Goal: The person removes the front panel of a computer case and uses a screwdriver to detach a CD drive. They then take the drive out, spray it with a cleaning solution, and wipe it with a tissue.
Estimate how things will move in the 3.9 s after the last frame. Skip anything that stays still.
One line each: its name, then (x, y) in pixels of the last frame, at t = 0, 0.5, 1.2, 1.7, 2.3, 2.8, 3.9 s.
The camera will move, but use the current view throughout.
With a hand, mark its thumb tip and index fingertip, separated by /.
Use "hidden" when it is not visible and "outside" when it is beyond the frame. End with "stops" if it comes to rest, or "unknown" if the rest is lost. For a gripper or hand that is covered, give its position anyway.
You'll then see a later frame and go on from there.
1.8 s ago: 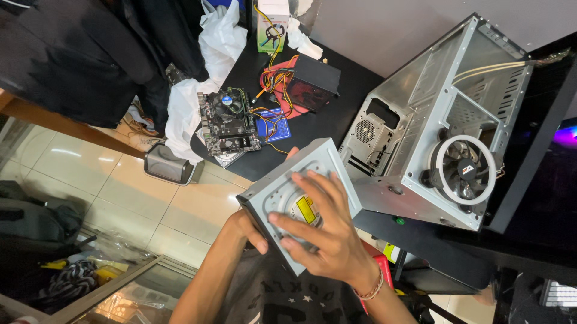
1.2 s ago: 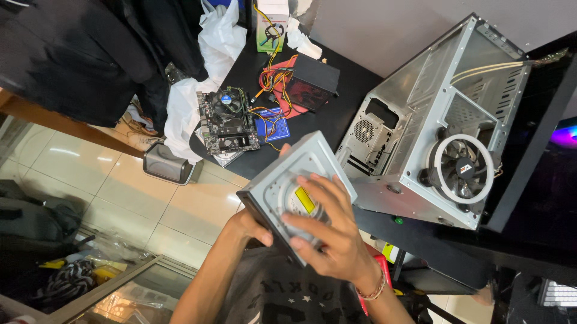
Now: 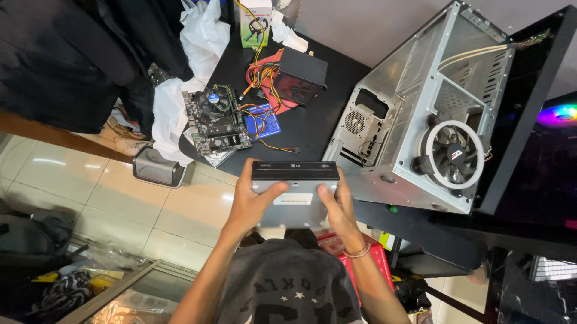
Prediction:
silver CD drive with yellow label: (294, 191) (301, 192) (286, 187) (287, 173) (306, 140) (312, 132) (301, 133)
left hand: (293, 190)/(276, 173) (304, 189)/(283, 175) (292, 222)/(285, 200) (275, 189)/(260, 168) (286, 157)/(287, 134) (278, 159)/(277, 153) (284, 147)/(279, 132)
right hand: (323, 188)/(318, 174) (335, 176)/(321, 171) (319, 194)/(311, 187) (306, 201)/(320, 179) (315, 159)/(336, 144) (321, 148)/(338, 142) (310, 142)/(322, 143)

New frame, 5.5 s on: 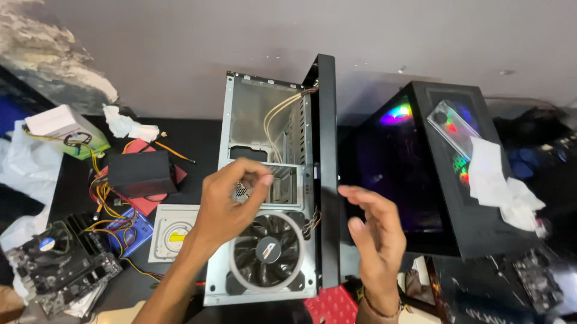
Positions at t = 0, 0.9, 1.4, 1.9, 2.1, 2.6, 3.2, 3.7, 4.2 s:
open metal computer case: (268, 189) (263, 196) (267, 194) (263, 159) (258, 167) (221, 190) (243, 190) (251, 192) (260, 194)
black case front panel: (327, 171) (327, 176) (327, 175) (329, 140) (322, 144) (279, 175) (268, 182) (269, 185) (272, 185)
left hand: (267, 183)/(269, 186) (293, 154)/(293, 150) (279, 129)/(263, 101) (317, 177)/(309, 115) (299, 186)/(295, 120) (226, 209)/(223, 148) (220, 208)/(213, 157) (224, 206)/(213, 163) (230, 206)/(220, 161)
right hand: (355, 226)/(357, 203) (322, 206)/(316, 200) (328, 202)/(322, 193) (346, 160)/(340, 182) (351, 158)/(328, 152) (320, 178)/(321, 153) (304, 181)/(312, 151) (304, 186)/(313, 157) (306, 185)/(317, 156)

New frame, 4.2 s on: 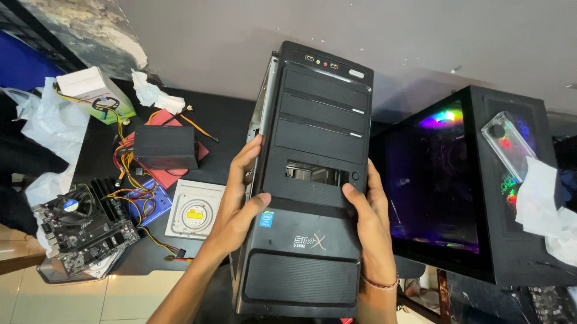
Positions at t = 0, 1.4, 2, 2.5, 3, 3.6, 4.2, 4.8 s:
open metal computer case: (298, 189) (298, 191) (301, 209) (302, 205) (307, 191) (310, 153) (293, 149) (297, 155)
black case front panel: (312, 182) (311, 177) (309, 187) (311, 186) (312, 178) (312, 157) (294, 156) (298, 159)
left hand: (269, 200)/(262, 150) (268, 285)/(247, 219) (285, 262)/(229, 208) (283, 264)/(226, 204) (292, 160)/(255, 132) (309, 42)/(282, 33) (283, 32)/(277, 54) (288, 29)/(271, 33)
right hand: (348, 186)/(361, 156) (350, 278)/(353, 235) (343, 246)/(346, 233) (336, 247)/(343, 235) (363, 181)/(362, 169) (360, 64)/(353, 67) (339, 49)/(324, 65) (345, 51)/(340, 55)

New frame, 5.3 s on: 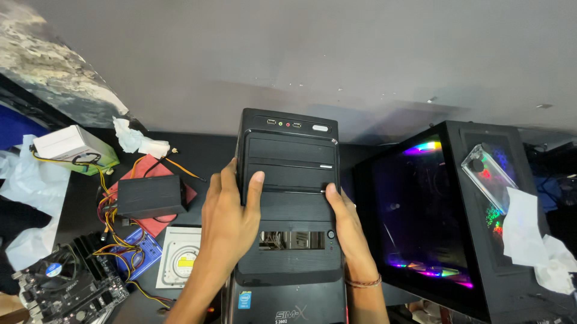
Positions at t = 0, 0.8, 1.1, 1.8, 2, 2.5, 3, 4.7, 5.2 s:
open metal computer case: (288, 229) (286, 262) (287, 262) (312, 271) (314, 261) (324, 209) (301, 223) (291, 228) (291, 228)
black case front panel: (290, 234) (288, 247) (288, 245) (328, 272) (350, 274) (337, 296) outside outside outside
left hand: (259, 177)/(237, 166) (255, 300)/(227, 241) (253, 299)/(229, 239) outside/(264, 260) outside/(276, 279) outside/(278, 303) outside/(272, 300) outside unknown
right hand: (323, 180)/(326, 175) (332, 295)/(335, 250) (334, 299)/(333, 253) outside/(361, 280) outside/(384, 281) (387, 309)/(371, 287) (349, 289)/(332, 278) outside unknown

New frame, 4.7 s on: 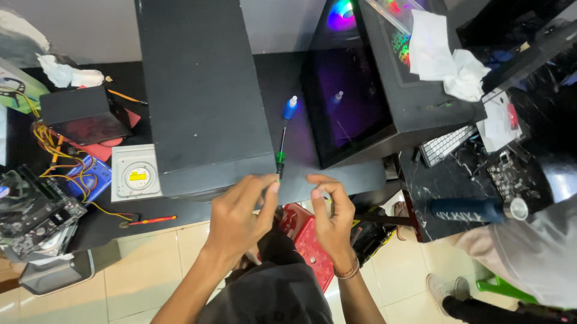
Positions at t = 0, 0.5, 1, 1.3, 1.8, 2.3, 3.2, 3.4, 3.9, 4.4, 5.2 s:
green-handled screwdriver: (281, 153) (281, 153) (281, 153) (281, 153) (280, 143) (279, 162) (175, 258) (138, 247) (108, 233) (121, 216) (121, 196)
small blue spray bottle: (290, 108) (290, 108) (290, 108) (290, 108) (290, 108) (301, 131) (181, 245) (148, 228) (96, 206) (123, 185) (99, 173)

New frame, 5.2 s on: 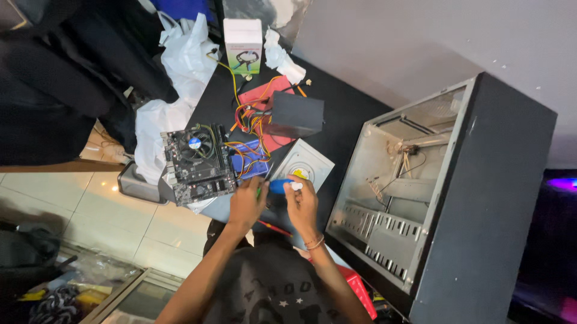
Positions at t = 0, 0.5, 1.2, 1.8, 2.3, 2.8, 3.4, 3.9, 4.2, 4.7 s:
green-handled screwdriver: (261, 190) (253, 203) stops
small blue spray bottle: (283, 186) (299, 136) (304, 78) (304, 116) (320, 179) (318, 197) (317, 204) (325, 196) (328, 193) (316, 207)
crumpled white tissue: (278, 54) (278, 54) (276, 48) (281, 86) (292, 158) (292, 174) (286, 185) (292, 203) (299, 202) (283, 174)
left hand: (269, 189)/(264, 186) (280, 116)/(280, 114) (284, 73)/(279, 67) (280, 92)/(272, 87) (276, 146)/(274, 127) (276, 171)/(270, 165) (266, 178)/(260, 174) (281, 200)/(274, 180) (296, 218)/(289, 190) (282, 192)/(279, 172)
right hand: (288, 188)/(289, 182) (310, 117)/(299, 131) (312, 56)/(303, 68) (300, 92)/(301, 92) (313, 152)/(316, 152) (320, 167)/(318, 172) (305, 186)/(307, 182) (306, 193)/(308, 194) (304, 187)/(307, 188) (308, 187)/(298, 172)

